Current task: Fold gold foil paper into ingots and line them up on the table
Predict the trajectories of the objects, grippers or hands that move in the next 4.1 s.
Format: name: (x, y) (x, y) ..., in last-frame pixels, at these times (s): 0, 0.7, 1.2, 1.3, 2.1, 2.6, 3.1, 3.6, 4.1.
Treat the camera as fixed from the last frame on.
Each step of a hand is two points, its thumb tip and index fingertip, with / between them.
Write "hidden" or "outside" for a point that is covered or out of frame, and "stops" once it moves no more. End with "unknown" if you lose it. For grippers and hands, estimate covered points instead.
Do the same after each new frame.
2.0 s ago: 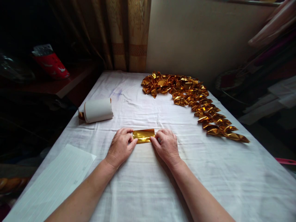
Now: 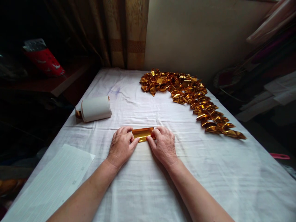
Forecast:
left hand: (137, 138)/(133, 144) (146, 148)/(150, 140) (143, 151)/(147, 140) (141, 151)/(146, 140) (139, 148)/(140, 143) (143, 149)/(146, 142) stops
right hand: (148, 136)/(151, 136) (155, 135)/(151, 137) (155, 135)/(151, 136) (155, 135)/(152, 136) (154, 135)/(151, 136) (149, 140)/(144, 133) (150, 146)/(146, 136) (149, 152)/(144, 139) (158, 147)/(153, 138)

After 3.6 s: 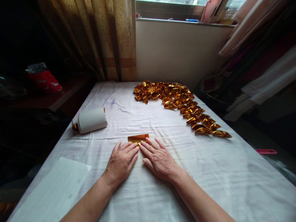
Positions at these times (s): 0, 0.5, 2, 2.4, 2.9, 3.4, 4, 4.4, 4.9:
gold foil paper sheet with white backing: (138, 139) (139, 141) (140, 141) (141, 140) (145, 135) (140, 141) (134, 147) (133, 138) (140, 148)
left hand: (137, 155)/(141, 149) (137, 155)/(141, 149) (137, 156)/(141, 148) (134, 153)/(138, 145) (132, 151)/(132, 137) (136, 157)/(140, 149) (137, 157)/(134, 142) (128, 149)/(130, 146) (127, 150)/(135, 146)
right hand: (144, 158)/(140, 146) (153, 153)/(148, 144) (151, 143)/(148, 136) (155, 142)/(151, 142) (155, 138)/(156, 139) (151, 141)/(150, 140) (140, 155)/(135, 146) (139, 155)/(133, 151) (147, 146)/(145, 145)

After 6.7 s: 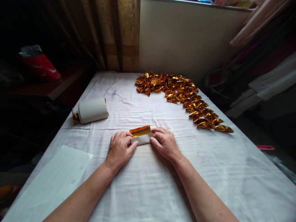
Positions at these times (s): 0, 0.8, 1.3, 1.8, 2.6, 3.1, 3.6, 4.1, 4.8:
left hand: (136, 141)/(134, 142) (135, 141)/(131, 143) (135, 141)/(135, 141) (139, 143)/(135, 141) (140, 143)/(135, 141) (140, 141)/(134, 141) (131, 143)/(128, 140) stops
right hand: (152, 138)/(152, 141) (152, 138)/(153, 140) (151, 137)/(150, 137) (144, 140)/(149, 138) (152, 138)/(150, 138) (152, 138)/(150, 138) (152, 138)/(150, 138) (151, 139)/(150, 129) (152, 137)/(149, 135)

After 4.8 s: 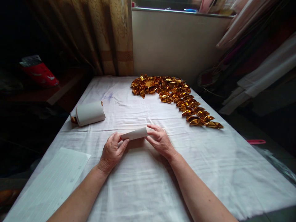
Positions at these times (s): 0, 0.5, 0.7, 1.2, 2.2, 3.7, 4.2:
gold foil paper sheet with white backing: (134, 134) (134, 138) (137, 141) (139, 139) (137, 136) (135, 139) (133, 133)
left hand: (128, 140)/(126, 139) (125, 137)/(119, 125) (127, 138)/(124, 127) (139, 155)/(139, 139) (135, 149)/(136, 138) (128, 141)/(132, 136) (142, 156)/(142, 141)
right hand: (146, 136)/(144, 134) (145, 136)/(146, 139) (147, 135)/(148, 138) (148, 135)/(147, 137) (146, 141)/(144, 138) (140, 134)/(142, 137) (140, 133)/(142, 137)

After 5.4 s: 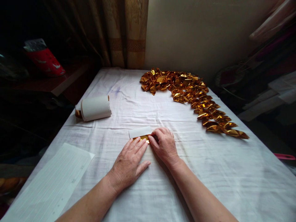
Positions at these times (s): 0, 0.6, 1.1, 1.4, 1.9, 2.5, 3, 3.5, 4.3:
left hand: (149, 161)/(148, 143) (148, 161)/(149, 143) (148, 161)/(148, 144) (147, 161)/(148, 144) (139, 161)/(142, 146) (128, 159)/(134, 147) (125, 157)/(132, 147) (138, 152)/(141, 145) (137, 147)/(140, 142)
right hand: (150, 135)/(151, 137) (149, 137)/(150, 138) (149, 140)/(150, 138) (154, 140)/(149, 138) (153, 139)/(149, 138) (154, 139)/(149, 139) (155, 140)/(148, 140) (161, 139)/(152, 134) (146, 144)/(143, 139)

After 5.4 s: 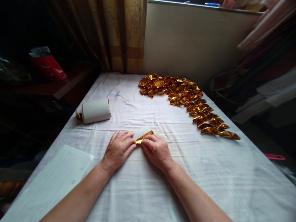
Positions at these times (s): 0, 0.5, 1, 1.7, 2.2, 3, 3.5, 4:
right hand: (143, 143)/(140, 145) (142, 142)/(142, 145) (142, 141)/(142, 143) (140, 142)/(141, 143) (142, 142)/(140, 143) (139, 142)/(141, 143) (154, 141)/(147, 139) (154, 143)/(148, 137)

